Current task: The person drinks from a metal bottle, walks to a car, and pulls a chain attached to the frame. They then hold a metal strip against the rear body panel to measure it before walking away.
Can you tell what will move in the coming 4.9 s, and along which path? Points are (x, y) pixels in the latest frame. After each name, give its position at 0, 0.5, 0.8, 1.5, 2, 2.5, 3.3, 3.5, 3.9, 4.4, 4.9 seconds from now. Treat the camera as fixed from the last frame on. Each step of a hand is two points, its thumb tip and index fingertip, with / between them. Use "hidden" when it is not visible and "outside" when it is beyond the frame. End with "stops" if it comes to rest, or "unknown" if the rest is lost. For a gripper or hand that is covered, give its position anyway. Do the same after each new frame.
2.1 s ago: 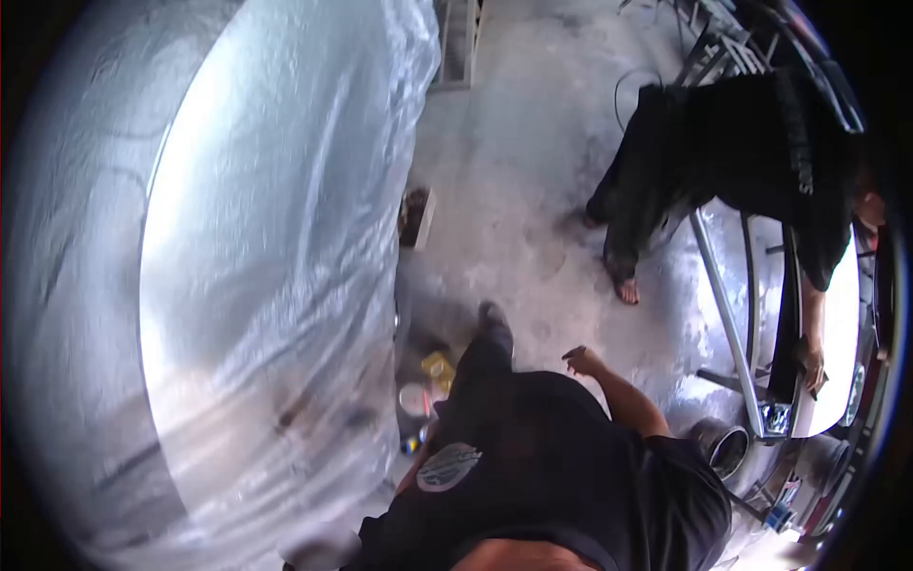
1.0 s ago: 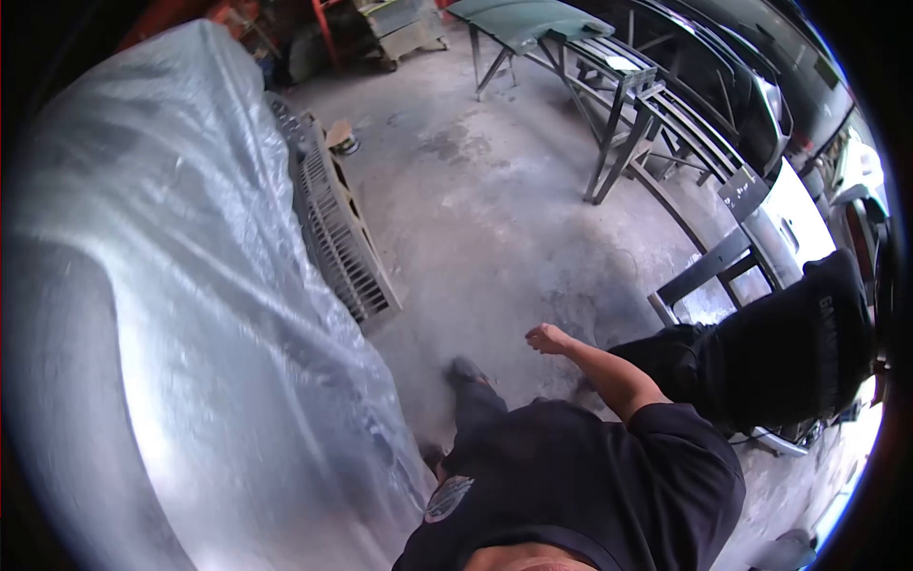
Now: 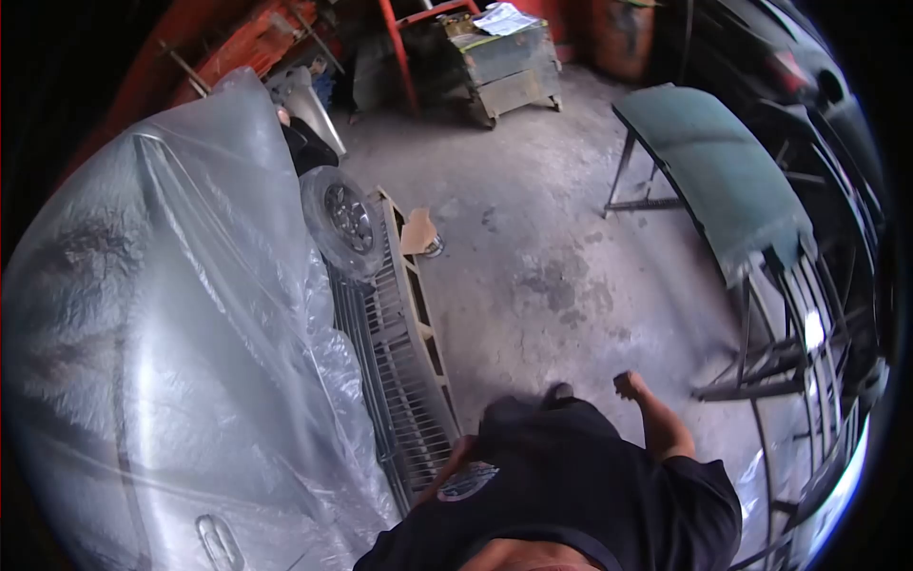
stainless steel bottle: outside outside outside outside outside outside (411, 8) (406, 9) (409, 18) (413, 35) (415, 33)
black bottle cap: hidden hidden outside outside outside outside outside outside outside (399, 12) (407, 11)
left hand: (478, 433)/(480, 439) (455, 275)/(457, 280) (424, 163)/(426, 166) (428, 139)/(429, 141) (388, 88)/(389, 89) (396, 94)/(397, 97) outside outside (408, 10)/(414, 7) (404, 26)/(415, 21) (413, 24)/(411, 23)
right hand: (612, 386)/(611, 389) (557, 237)/(550, 239) (549, 187)/(547, 191) (470, 60)/(470, 62) (423, 12)/(425, 7) outside (405, 10)/(414, 6) (400, 10)/(410, 8) (405, 19)/(416, 14) (407, 37)/(419, 31) (411, 34)/(423, 30)

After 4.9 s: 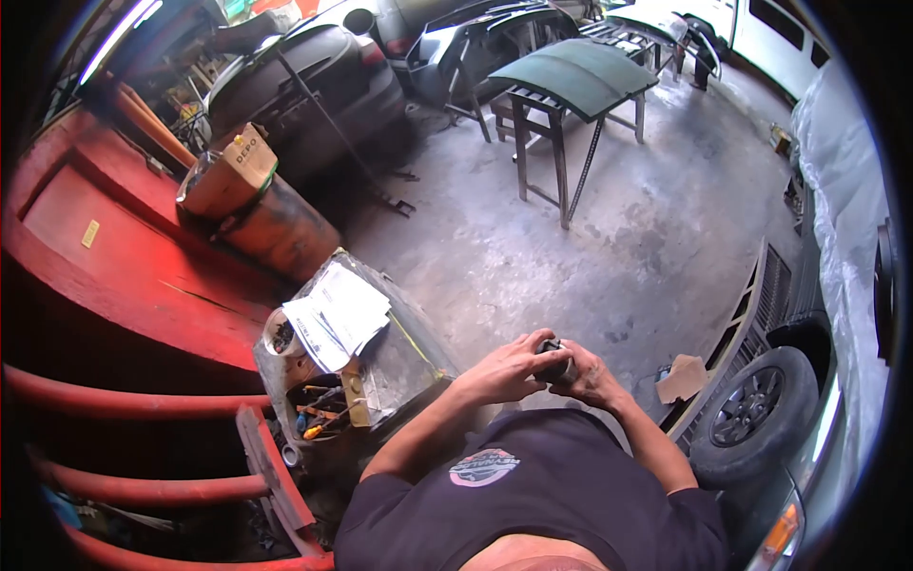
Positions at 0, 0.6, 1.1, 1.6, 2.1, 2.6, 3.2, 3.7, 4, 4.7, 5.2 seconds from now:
stainless steel bottle: (562, 368) (498, 346) (414, 331) (365, 356) (340, 349) (320, 336) (304, 304) (294, 304) (295, 316) (425, 324) (536, 295)
black bottle cap: (549, 360) (425, 318) (443, 352) hidden hidden hidden hidden hidden hidden (468, 370) (473, 374)
left hand: (532, 382)/(569, 355) (452, 341)/(447, 296) (461, 356)/(454, 336) (460, 371)/(464, 350) unknown
right hand: (555, 390)/(554, 345) (481, 374)/(490, 328) (393, 360)/(368, 282) (328, 376)/(273, 331) (284, 389)/(206, 360) (260, 387)/(160, 373) (254, 380)/(131, 356) (239, 390)/(114, 365) (240, 404)/(111, 377) (386, 327)/(342, 273) (512, 325)/(529, 242)

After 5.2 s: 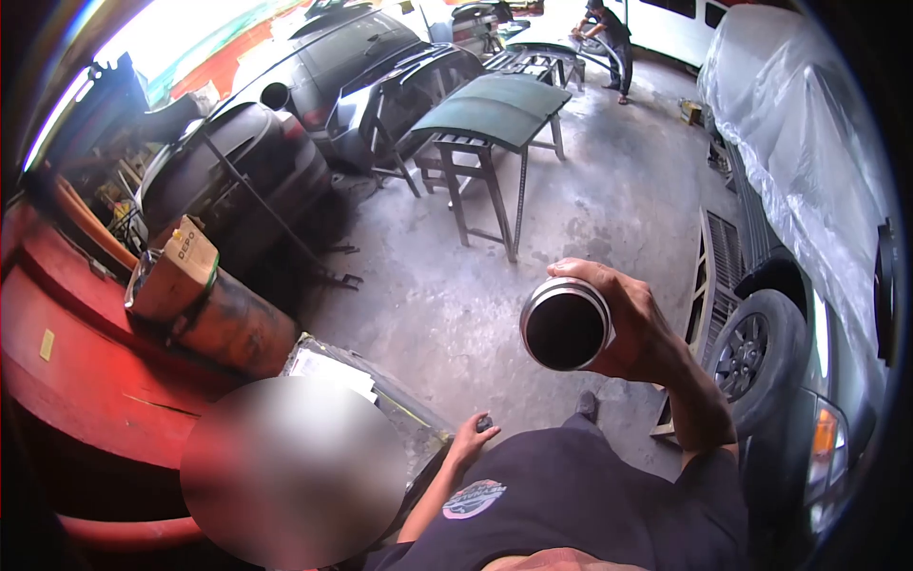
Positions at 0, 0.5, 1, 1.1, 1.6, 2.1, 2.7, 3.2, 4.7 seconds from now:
stainless steel bottle: (569, 321) (576, 337) (566, 371) (559, 379) (540, 390) (521, 446) (382, 530) (371, 528) (519, 531)
black bottle cap: (484, 424) (486, 421) hidden hidden hidden hidden (470, 411) (469, 407) (476, 406)
left hand: (500, 429)/(487, 414) (501, 427)/(488, 409) (501, 427)/(489, 409) (500, 427)/(489, 410) (498, 422)/(488, 406) (493, 421)/(489, 403) (488, 412)/(481, 398) stops
right hand: (556, 357)/(566, 271) (557, 369)/(572, 285) (543, 384)/(577, 330) (527, 402)/(572, 348) (474, 473)/(541, 404) (435, 506)/(511, 528) (363, 506)/outside (369, 520)/outside (423, 536)/outside

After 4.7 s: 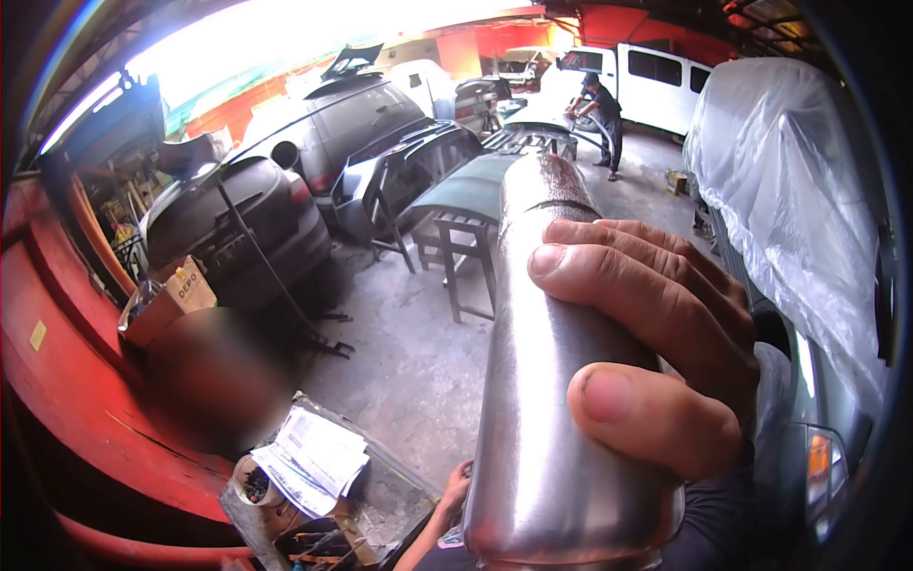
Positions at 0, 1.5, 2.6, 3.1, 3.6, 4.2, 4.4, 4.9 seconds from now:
stainless steel bottle: (564, 364) (529, 441) outside outside outside outside hidden hidden
black bottle cap: (468, 470) (506, 438) outside outside outside outside hidden hidden
left hand: (481, 474)/(475, 460) (534, 449)/(497, 417) outside outside outside (468, 561)/(468, 559) (502, 510)/(501, 509) (511, 410)/(513, 411)
right hand: (491, 461)/(558, 354) (534, 457)/(503, 433) outside outside outside (620, 473)/(620, 468) (619, 450)/(618, 450) (629, 378)/(627, 381)

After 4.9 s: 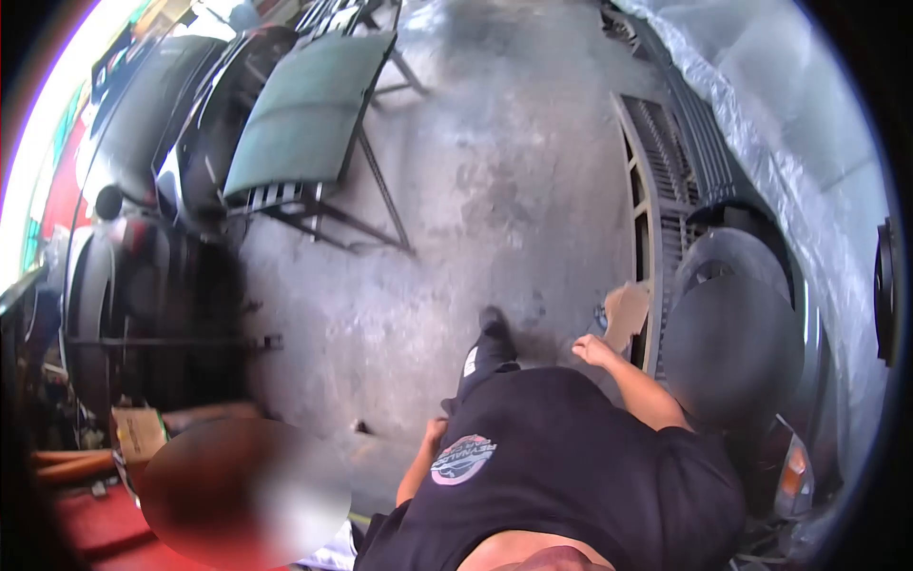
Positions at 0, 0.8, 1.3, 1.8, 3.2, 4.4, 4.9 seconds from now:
left hand: (445, 416)/(447, 411) (486, 112)/(487, 116) (489, 37)/(489, 41) outside outside outside outside
right hand: (574, 349)/(573, 347) (622, 132)/(624, 134) (579, 31)/(577, 29) (588, 10)/(589, 14) outside outside outside

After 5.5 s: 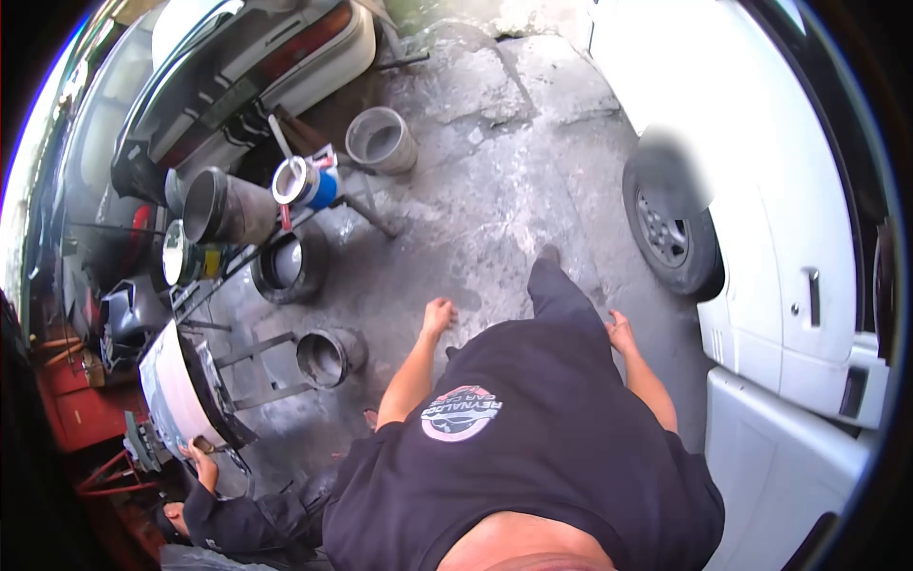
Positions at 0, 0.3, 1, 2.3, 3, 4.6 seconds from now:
left hand: (450, 302)/(453, 300) (456, 253)/(459, 252) (419, 3)/(421, 7) outside outside outside
right hand: (608, 319)/(611, 305) (612, 154)/(611, 147) (547, 12)/(548, 12) outside outside outside

